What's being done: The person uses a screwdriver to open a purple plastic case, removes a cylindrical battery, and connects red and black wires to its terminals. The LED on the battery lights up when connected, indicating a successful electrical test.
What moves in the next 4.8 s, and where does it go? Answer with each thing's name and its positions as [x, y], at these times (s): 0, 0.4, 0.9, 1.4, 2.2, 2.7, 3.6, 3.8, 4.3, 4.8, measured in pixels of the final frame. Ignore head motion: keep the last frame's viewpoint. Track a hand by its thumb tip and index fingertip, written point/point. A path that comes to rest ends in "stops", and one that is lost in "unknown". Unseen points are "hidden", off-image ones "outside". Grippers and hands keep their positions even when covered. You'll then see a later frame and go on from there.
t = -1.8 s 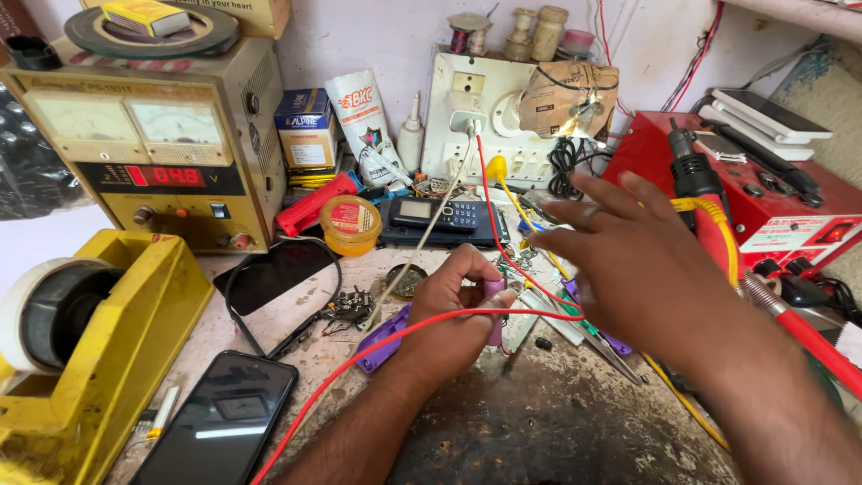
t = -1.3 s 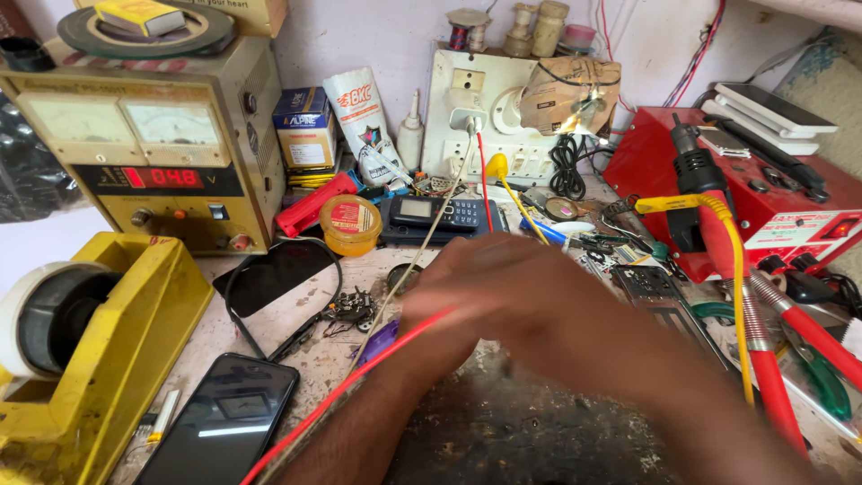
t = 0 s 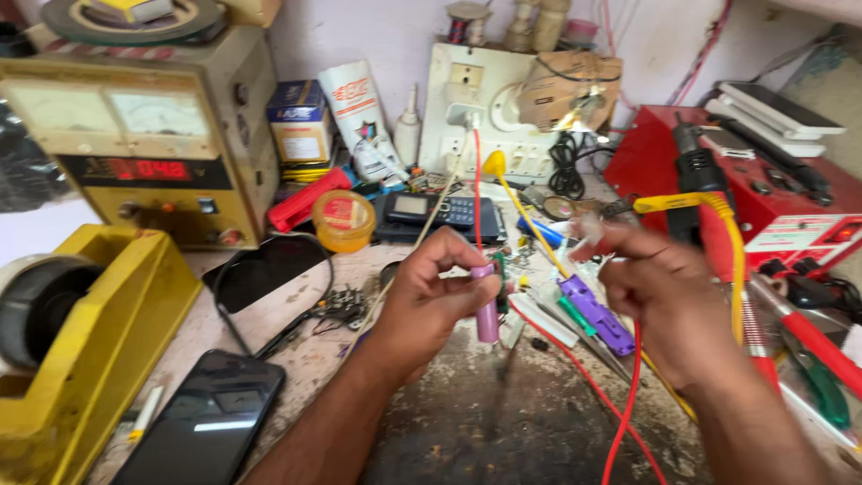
purple cylindrical battery with wired LED circuit board: [485, 304] [498, 312] [498, 316] [497, 327] [496, 350] [502, 325] [512, 328] [514, 331] [505, 331] [503, 327]
red charging cable with white plug: [633, 377] [613, 437] [612, 433] [628, 446] [638, 458] [627, 407] [574, 411] [575, 413] [592, 417] [600, 434]
left hand: [490, 288]/[477, 271] [503, 292]/[492, 276] [512, 296]/[498, 279] [516, 310]/[502, 296] [514, 334]/[510, 318] [519, 311]/[509, 297] [533, 317]/[525, 299] [535, 324]/[527, 306] [524, 317]/[510, 303] [518, 305]/[507, 293]
right hand: [580, 277]/[561, 262] [540, 317]/[531, 297] [542, 319]/[530, 296] [535, 325]/[526, 302] [530, 369]/[516, 344] [560, 327]/[538, 307] [560, 341]/[539, 307] [561, 338]/[542, 311] [542, 327]/[527, 303] [536, 330]/[534, 324]

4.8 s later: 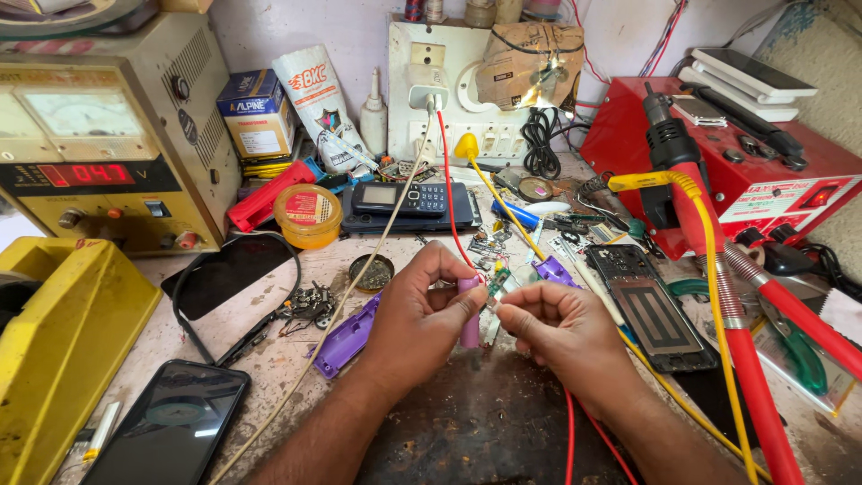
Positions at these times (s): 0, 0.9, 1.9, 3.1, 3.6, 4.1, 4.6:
purple cylindrical battery with wired LED circuit board: [469, 317] [484, 323] [485, 305] [494, 317] [486, 307] stops
red charging cable with white plug: [570, 418] [569, 426] [561, 394] [554, 412] [553, 400] stops
left hand: [482, 294]/[469, 282] [494, 301]/[484, 287] [496, 317]/[487, 303] [506, 329]/[492, 316] [497, 317]/[482, 307] [496, 326]/[482, 310] [497, 328]/[486, 312]
right hand: [503, 317]/[502, 311] [510, 311]/[513, 294] [523, 300]/[515, 279] [519, 302]/[517, 286] [517, 302]/[508, 291] [516, 308]/[506, 295] [515, 306]/[521, 280]

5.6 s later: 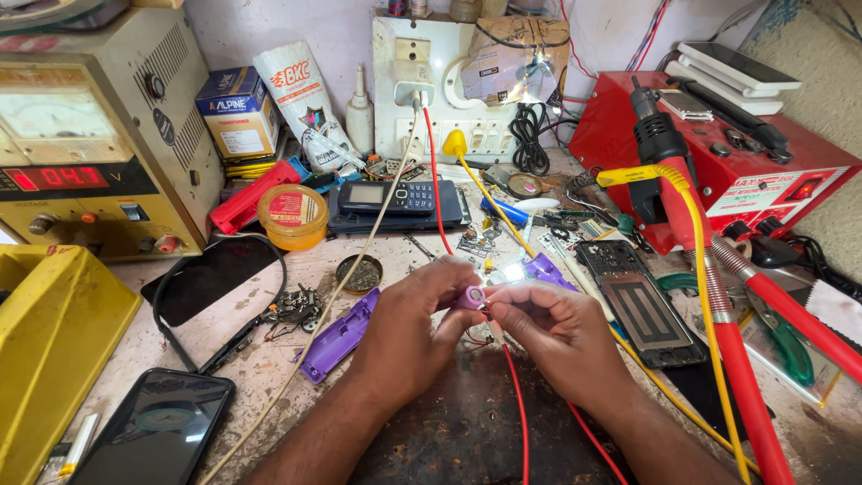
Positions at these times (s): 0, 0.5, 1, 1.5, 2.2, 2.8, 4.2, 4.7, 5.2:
purple cylindrical battery with wired LED circuit board: [471, 299] [474, 301] [468, 294] [477, 302] [481, 307] [484, 313] [484, 317] [484, 314] [467, 301]
left hand: [479, 317]/[473, 276] [478, 317]/[476, 281] [477, 308]/[458, 275] [477, 314]/[472, 285] [484, 314]/[483, 289] [480, 314]/[481, 303] [479, 324]/[490, 298] [480, 323]/[489, 294] [473, 309]/[466, 300]
right hand: [499, 314]/[489, 301] [499, 314]/[488, 304] [505, 309]/[496, 313] [498, 317]/[490, 314] [499, 317]/[490, 313] [497, 318]/[489, 311] [496, 316]/[492, 320] [497, 313]/[490, 313] [503, 305]/[492, 285]

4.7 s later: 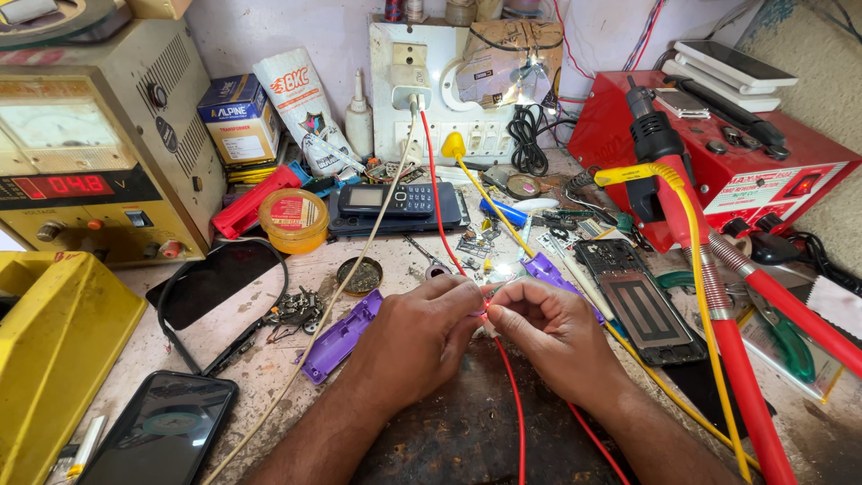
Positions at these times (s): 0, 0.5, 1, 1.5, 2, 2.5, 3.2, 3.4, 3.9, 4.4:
purple cylindrical battery with wired LED circuit board: [481, 314] [464, 301] [473, 327] [474, 327] [478, 325] [477, 321] [471, 309] [462, 294] [457, 287] [459, 283]
red charging cable with white plug: [519, 403] [528, 399] [555, 400] [554, 403] [554, 402] [559, 402] [553, 401] [541, 399] [529, 393] [524, 387]
left hand: [477, 322]/[485, 294] [470, 308]/[463, 300] [478, 312]/[465, 297] [477, 306]/[466, 296] [478, 305]/[467, 293] [477, 302]/[463, 289] [465, 282]/[456, 280] [447, 267]/[440, 267] [440, 257]/[431, 260] [441, 257]/[432, 259]
right hand: [494, 312]/[488, 312] [501, 305]/[489, 285] [529, 280]/[506, 265] [521, 288]/[505, 269] [522, 283]/[506, 262] [530, 275]/[512, 247] [536, 280]/[529, 231] [524, 320]/[537, 219] [507, 320]/[527, 221] [495, 329]/[513, 230]

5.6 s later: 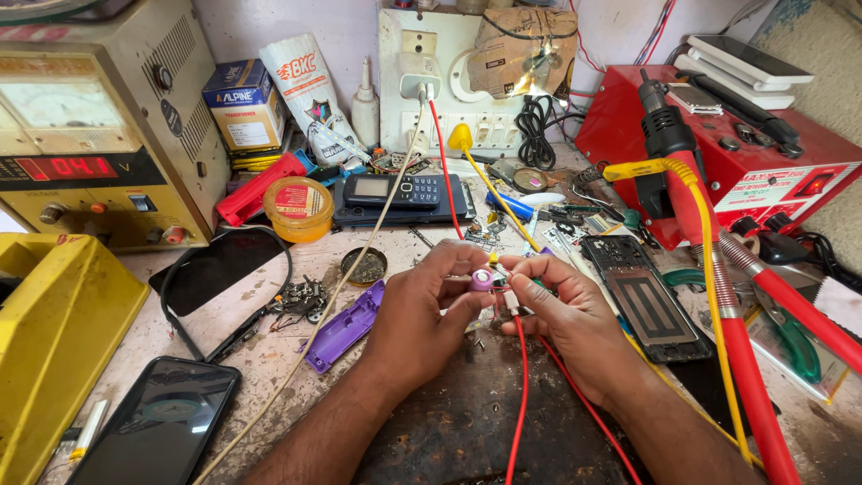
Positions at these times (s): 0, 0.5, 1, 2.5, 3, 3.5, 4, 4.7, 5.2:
purple cylindrical battery with wired LED circuit board: [481, 282] [481, 286] [490, 295] stops
red charging cable with white plug: [525, 391] [530, 394] [538, 398] [533, 398] [532, 400] [531, 401] [537, 399] stops
left hand: [490, 295]/[483, 258] [485, 301]/[489, 266] [492, 311]/[500, 273] [487, 310]/[489, 294] [486, 309]/[486, 295] [487, 311]/[486, 292] [485, 313]/[485, 264] [495, 320]/[507, 281] [493, 318]/[504, 278]
right hand: [522, 278]/[511, 285] [519, 285]/[508, 290] [516, 290]/[490, 281] [511, 290]/[493, 293] [507, 291]/[491, 293] [505, 294]/[495, 301] [514, 287]/[498, 298] [511, 284]/[494, 296] [512, 283]/[504, 304]

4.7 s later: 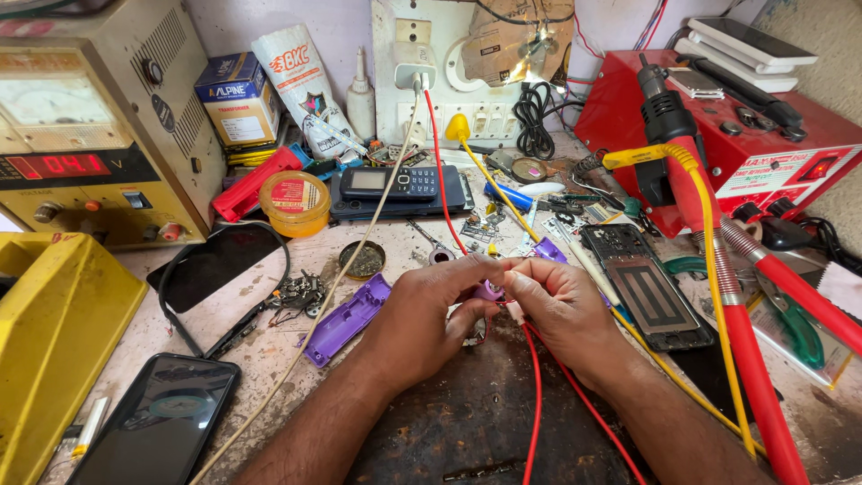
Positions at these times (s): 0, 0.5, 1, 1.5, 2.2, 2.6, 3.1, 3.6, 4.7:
left hand: [492, 311]/[504, 272] [490, 309]/[501, 269] [488, 304]/[493, 277] [489, 301]/[504, 269] [482, 304]/[494, 269] [485, 303]/[493, 282] [483, 300]/[493, 260] [488, 301]/[497, 260] [485, 304]/[482, 254]

